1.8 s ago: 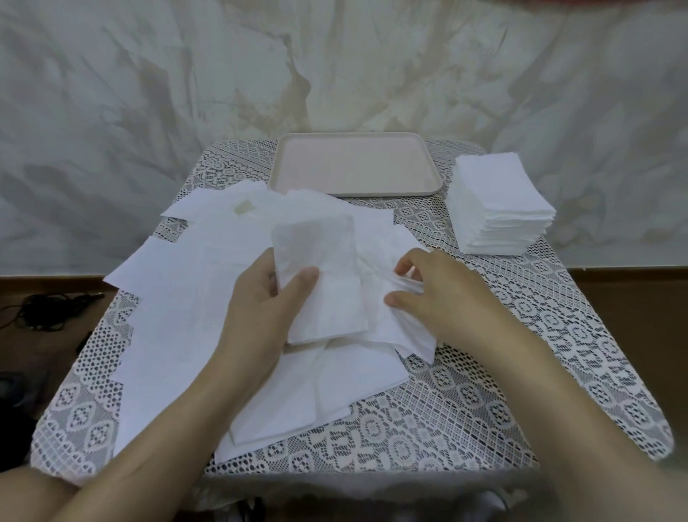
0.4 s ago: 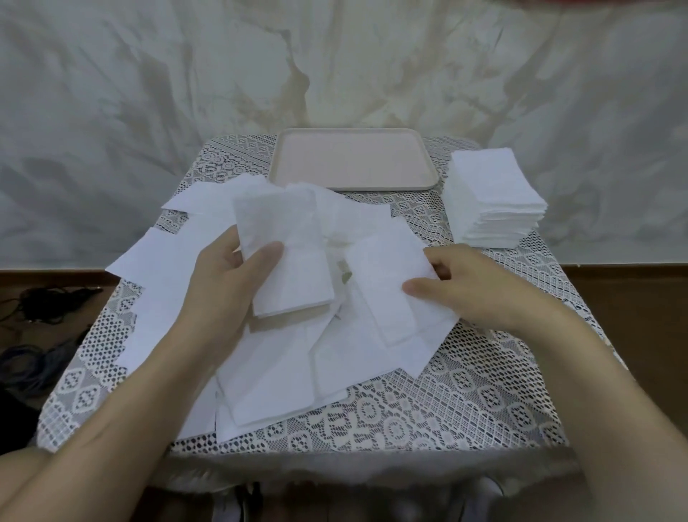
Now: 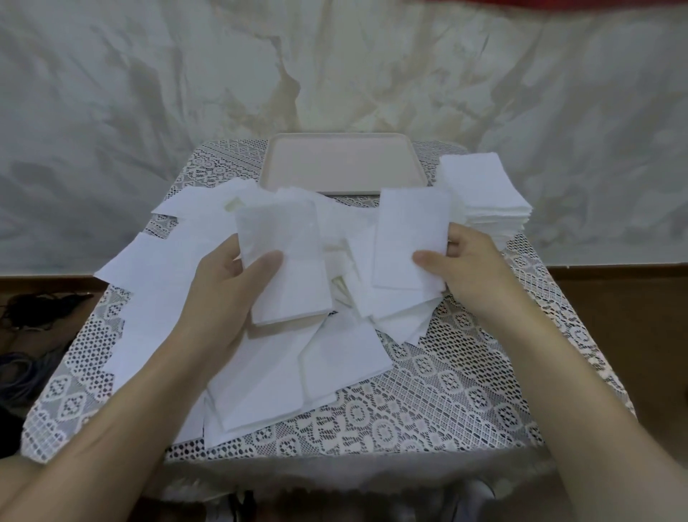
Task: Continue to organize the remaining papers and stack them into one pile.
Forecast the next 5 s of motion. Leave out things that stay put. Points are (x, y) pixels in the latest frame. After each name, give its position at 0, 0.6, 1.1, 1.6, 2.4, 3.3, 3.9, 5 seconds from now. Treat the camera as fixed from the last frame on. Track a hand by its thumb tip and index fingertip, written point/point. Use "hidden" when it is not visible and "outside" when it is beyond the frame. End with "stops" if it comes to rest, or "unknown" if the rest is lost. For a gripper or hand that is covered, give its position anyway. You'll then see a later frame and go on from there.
stack of white paper napkins: (286, 263) (288, 264) (292, 264) (289, 262) (291, 264) (314, 270) (318, 270) (323, 272)
small bunch of white napkins: (411, 241) (405, 254) (413, 243) (399, 279) (384, 254) (360, 263) (358, 255) hidden
left hand: (275, 257)/(283, 239) (275, 258)/(284, 240) (278, 259)/(288, 242) (276, 256)/(286, 239) (275, 252)/(293, 244) (304, 257)/(315, 247) stops
right hand: (416, 256)/(410, 236) (414, 250)/(415, 248) (416, 244)/(408, 240) (403, 273)/(400, 269) (373, 254)/(372, 250) (352, 263)/(353, 265) (359, 251)/(361, 258) (336, 252)/(356, 277)

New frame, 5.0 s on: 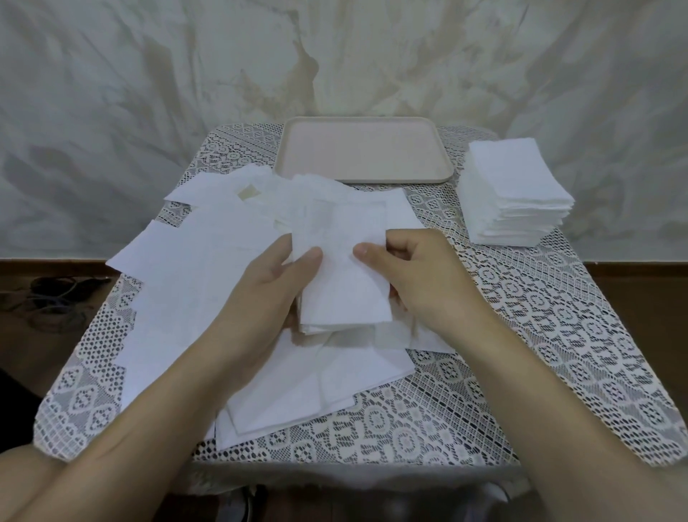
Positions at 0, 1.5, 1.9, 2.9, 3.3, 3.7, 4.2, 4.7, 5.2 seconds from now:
stack of white paper napkins: (342, 267) (332, 263) (309, 249) (311, 251) (312, 252) (312, 252) (304, 247) stops
small bunch of white napkins: hidden (413, 296) (412, 301) (432, 323) (434, 303) (432, 305) (422, 250) (409, 234) (409, 293)
left hand: (318, 249)/(333, 238) (322, 255)/(330, 241) (293, 241)/(305, 230) (296, 242)/(307, 228) (296, 243)/(307, 230) (298, 243)/(309, 230) (289, 237)/(300, 221) stops
right hand: (356, 245)/(376, 272) (422, 270)/(425, 277) (420, 284)/(450, 288) (443, 290)/(458, 295) (450, 265)/(462, 277) (430, 277)/(453, 271) (436, 228)/(433, 233) (419, 222)/(424, 228) (416, 272)/(415, 272)

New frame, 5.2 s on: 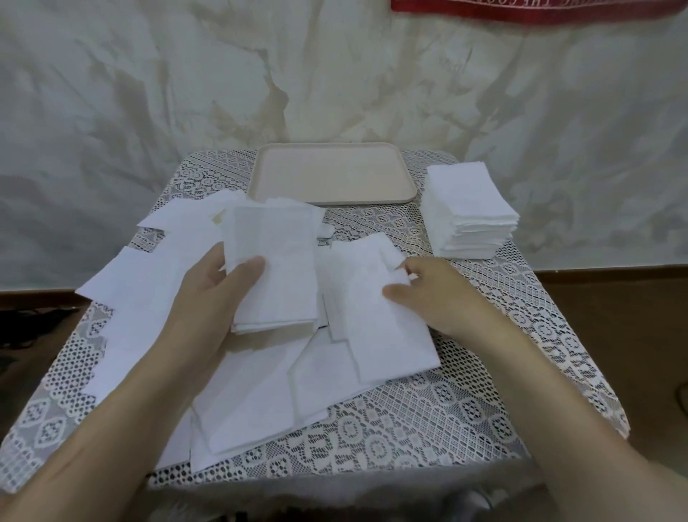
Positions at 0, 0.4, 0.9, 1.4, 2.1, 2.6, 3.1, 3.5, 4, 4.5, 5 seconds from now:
stack of white paper napkins: (274, 267) (276, 268) (275, 269) (277, 271) (294, 279) (299, 279) (310, 284) (311, 284) (312, 286) (307, 284) (309, 291)
small bunch of white napkins: (378, 307) (379, 309) (377, 289) (378, 280) (344, 280) (343, 280) hidden hidden hidden hidden hidden
left hand: (258, 259)/(270, 247) (262, 260)/(274, 248) (262, 260)/(276, 250) (262, 262)/(274, 250) (276, 265)/(296, 261) (277, 267)/(292, 253) (282, 267)/(302, 264) (276, 269)/(296, 263) (277, 260)/(302, 267) (277, 267)/(294, 254) (301, 267)/(297, 252)
right hand: (384, 286)/(383, 287) (392, 314)/(408, 318) (394, 264)/(410, 285) (390, 265)/(389, 264) (346, 267)/(341, 262) (352, 265)/(363, 276) (326, 268)/(336, 290) (348, 261)/(355, 270) (341, 259)/(352, 265) (324, 271)/(335, 288) (315, 281)/(317, 291)

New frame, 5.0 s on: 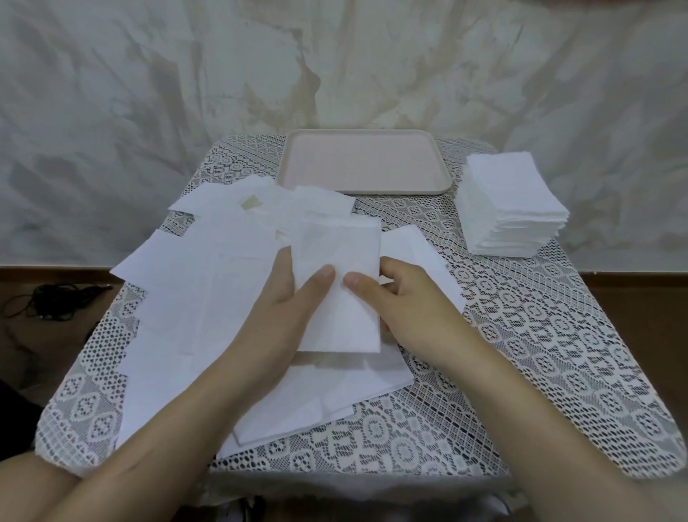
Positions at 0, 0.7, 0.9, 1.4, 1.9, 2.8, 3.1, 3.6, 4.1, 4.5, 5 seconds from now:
stack of white paper napkins: (338, 284) (327, 273) (346, 248) (364, 258) (367, 254) (378, 272) (373, 271) (353, 263) (348, 284) (307, 265) (311, 270)
left hand: (332, 258)/(327, 243) (322, 260)/(321, 244) (321, 254)/(307, 228) (346, 257)/(337, 235) (339, 257)/(338, 241) (362, 280)/(348, 265) (366, 282)/(347, 259) (327, 239)/(331, 233) (337, 259)/(339, 247) (299, 253)/(309, 247) (301, 256)/(310, 244)
right hand: (344, 274)/(345, 284) (345, 303)/(352, 294) (384, 257)/(383, 242) (386, 267)/(397, 224) (389, 266)/(393, 244) (378, 290)/(377, 263) (385, 279)/(381, 255) (380, 274)/(382, 268) (368, 272)/(364, 276) (408, 262)/(417, 269) (398, 274)/(415, 277)

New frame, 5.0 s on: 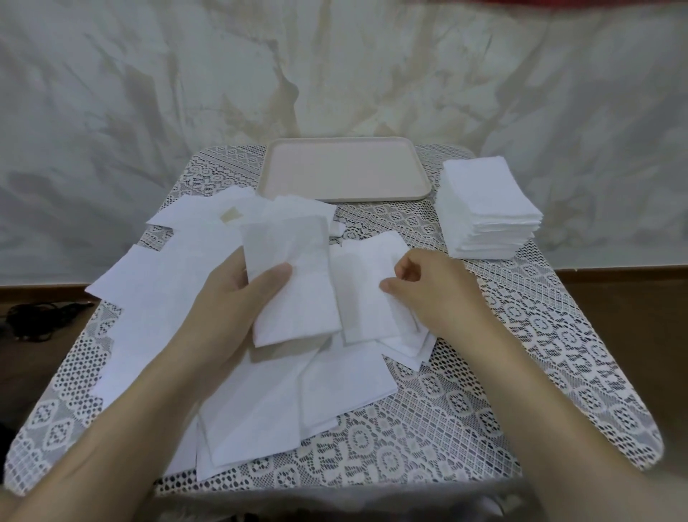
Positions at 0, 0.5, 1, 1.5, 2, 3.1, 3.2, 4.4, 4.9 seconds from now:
stack of white paper napkins: (292, 281) (292, 280) (290, 282) (291, 282) (292, 284) (290, 284) (294, 283) (300, 280) (307, 283)
small bunch of white napkins: (374, 291) (395, 274) (400, 292) (416, 270) (396, 288) (414, 267) (422, 241) (378, 284) (379, 287)
right hand: (381, 281)/(397, 283) (417, 260)/(422, 268) (413, 269)/(417, 269) (428, 255)/(437, 258) (399, 285)/(407, 273) (427, 261)/(425, 261) (434, 240)/(430, 237) (382, 280)/(378, 282) (375, 281)/(374, 276)

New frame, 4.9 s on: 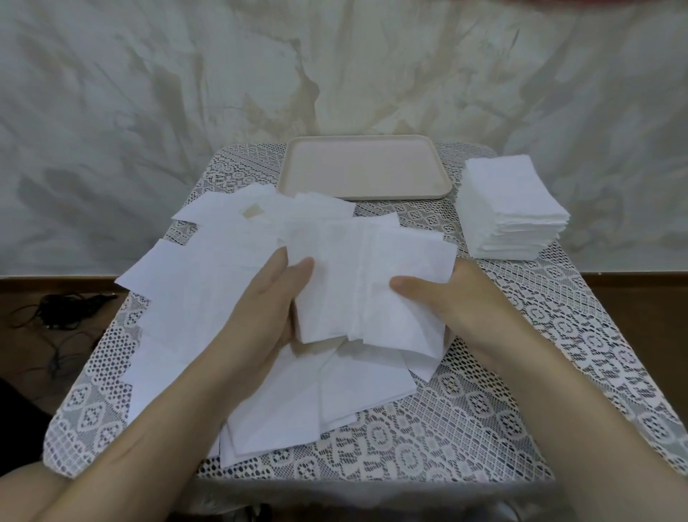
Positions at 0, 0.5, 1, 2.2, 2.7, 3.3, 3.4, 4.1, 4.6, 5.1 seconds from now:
stack of white paper napkins: (328, 280) (341, 284) (341, 285) (344, 282) (364, 286) (357, 282) (357, 282) (331, 259) (371, 270) (369, 274)
left hand: (310, 261)/(325, 249) (300, 252)/(336, 252) (298, 252)/(336, 252) (318, 270)/(330, 242) (330, 272)/(342, 247) (317, 272)/(329, 242) (320, 273)/(332, 242) (307, 259)/(317, 229) (340, 281)/(338, 250) (347, 275)/(345, 258)
right hand: (395, 279)/(394, 274) (393, 276)/(390, 280) (392, 273)/(388, 279) (398, 265)/(394, 270) (377, 268)/(379, 270) (399, 261)/(402, 270) (398, 261)/(401, 268) (355, 285)/(359, 284) (392, 267)/(395, 240) (399, 276)/(399, 247)

